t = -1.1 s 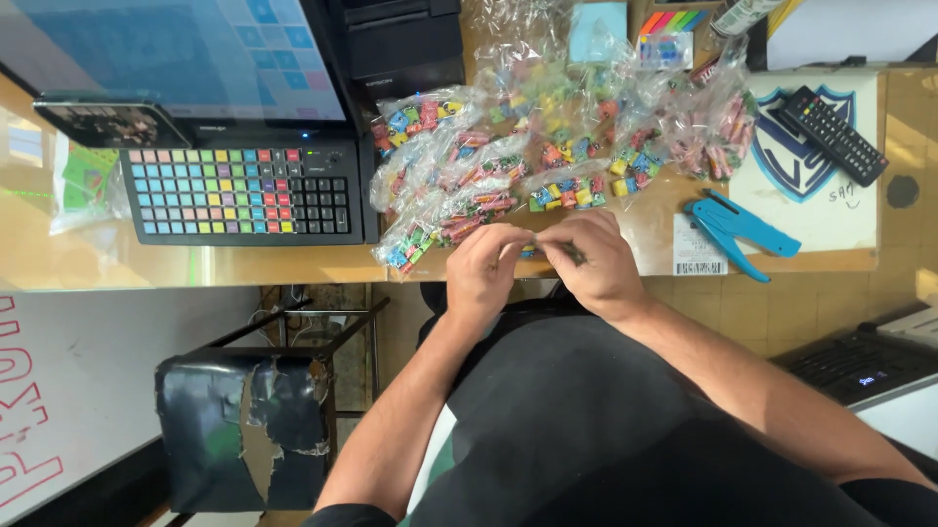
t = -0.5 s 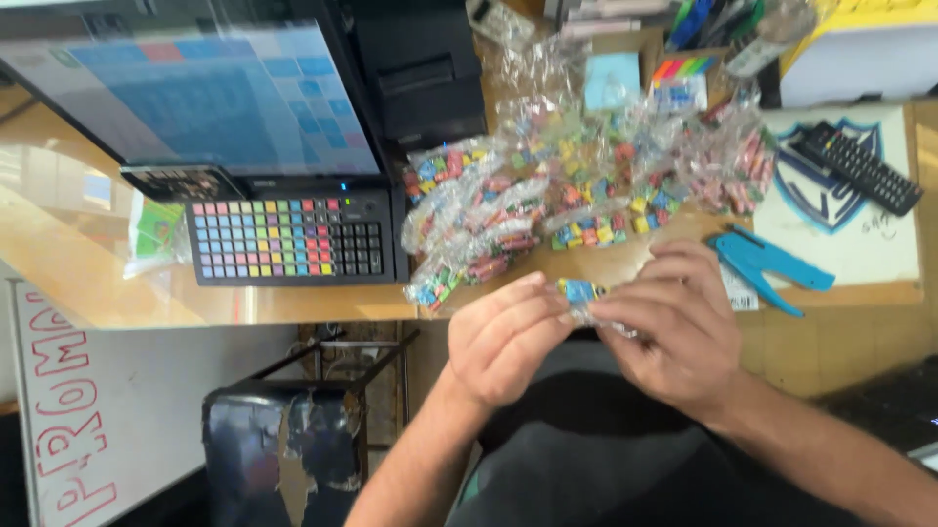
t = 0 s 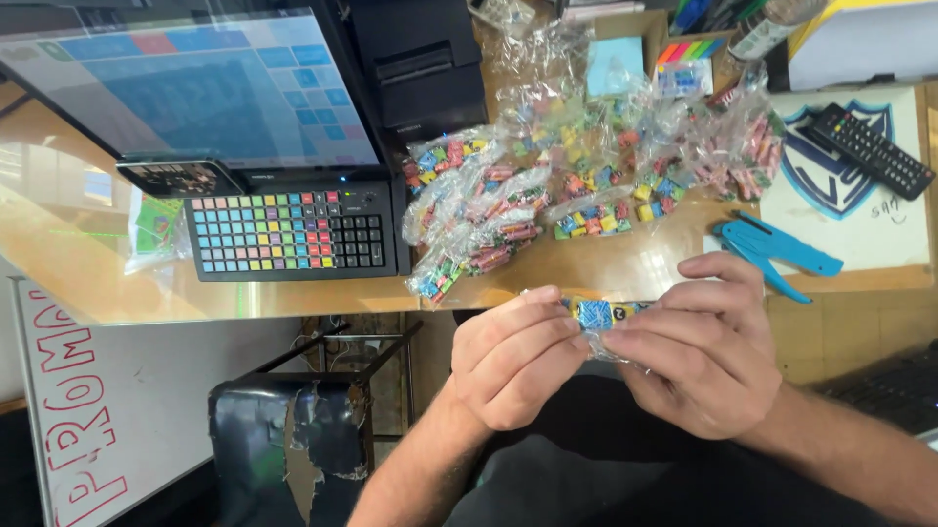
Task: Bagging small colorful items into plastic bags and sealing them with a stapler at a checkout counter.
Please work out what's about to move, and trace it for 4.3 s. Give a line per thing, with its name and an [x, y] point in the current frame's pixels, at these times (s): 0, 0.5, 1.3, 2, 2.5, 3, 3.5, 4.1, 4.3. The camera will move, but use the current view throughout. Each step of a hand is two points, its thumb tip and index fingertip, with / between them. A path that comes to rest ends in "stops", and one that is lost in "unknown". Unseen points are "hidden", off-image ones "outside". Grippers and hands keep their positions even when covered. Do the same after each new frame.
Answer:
small clear bag of colorful candies: [598, 318] [596, 322] [599, 327] [595, 344] [607, 347] [615, 356] [616, 371] [618, 382] [611, 388]
left hand: [574, 339]/[581, 337] [577, 338]/[577, 338] [569, 355]/[586, 341] [580, 361]/[588, 359] [596, 378]/[598, 370] [609, 407]/[601, 393] [614, 433]/[601, 411] [622, 435]/[607, 419] [616, 448]/[604, 427]
right hand: [617, 345]/[611, 330] [619, 356]/[611, 338] [640, 360]/[610, 348] [618, 363]/[610, 348] [626, 369]/[625, 358] [634, 389]/[643, 392] [648, 413]/[641, 414] [654, 422]/[640, 423] [656, 434]/[646, 430]

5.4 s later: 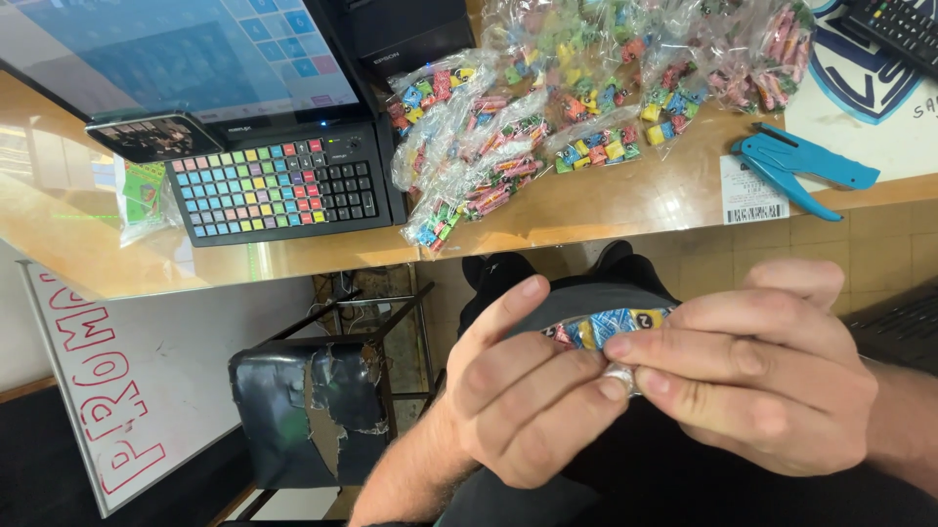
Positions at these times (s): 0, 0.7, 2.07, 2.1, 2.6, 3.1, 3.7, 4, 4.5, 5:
small clear bag of colorful candies: [610, 331] [603, 329] [585, 285] [577, 282] [503, 190] [443, 109] [443, 109] hidden hidden hidden
small clear bag of colorful candies: [595, 148] [595, 148] [595, 148] [595, 148] [595, 148] [595, 148] [544, 160] [426, 106] [414, 128] [414, 128]
small clear bag of colorful candies: [592, 101] [592, 101] [592, 101] [592, 101] [592, 101] [592, 101] [592, 101] [592, 101] [564, 93] [555, 193]
blue stapler: [800, 164] [800, 164] [800, 164] [800, 164] [800, 164] [800, 164] [800, 164] [800, 164] [796, 173] [688, 357]
left hand: [600, 380]/[609, 384] [593, 351]/[604, 346] [552, 288]/[552, 281] [550, 281]/[546, 275] [470, 184]/[474, 187] [513, 215]/[505, 189] [525, 158]/[521, 152] [498, 130]/[482, 109] [574, 96]/[576, 93] [560, 168]/[566, 175]
right hand: [663, 372]/[654, 374] [656, 363]/[641, 365] [588, 280]/[609, 303] [584, 273]/[607, 297] [627, 163]/[621, 124] [642, 218]/[645, 216] [733, 182]/[725, 177] [749, 168]/[753, 158] [776, 202]/[822, 149] [676, 362]/[674, 366]

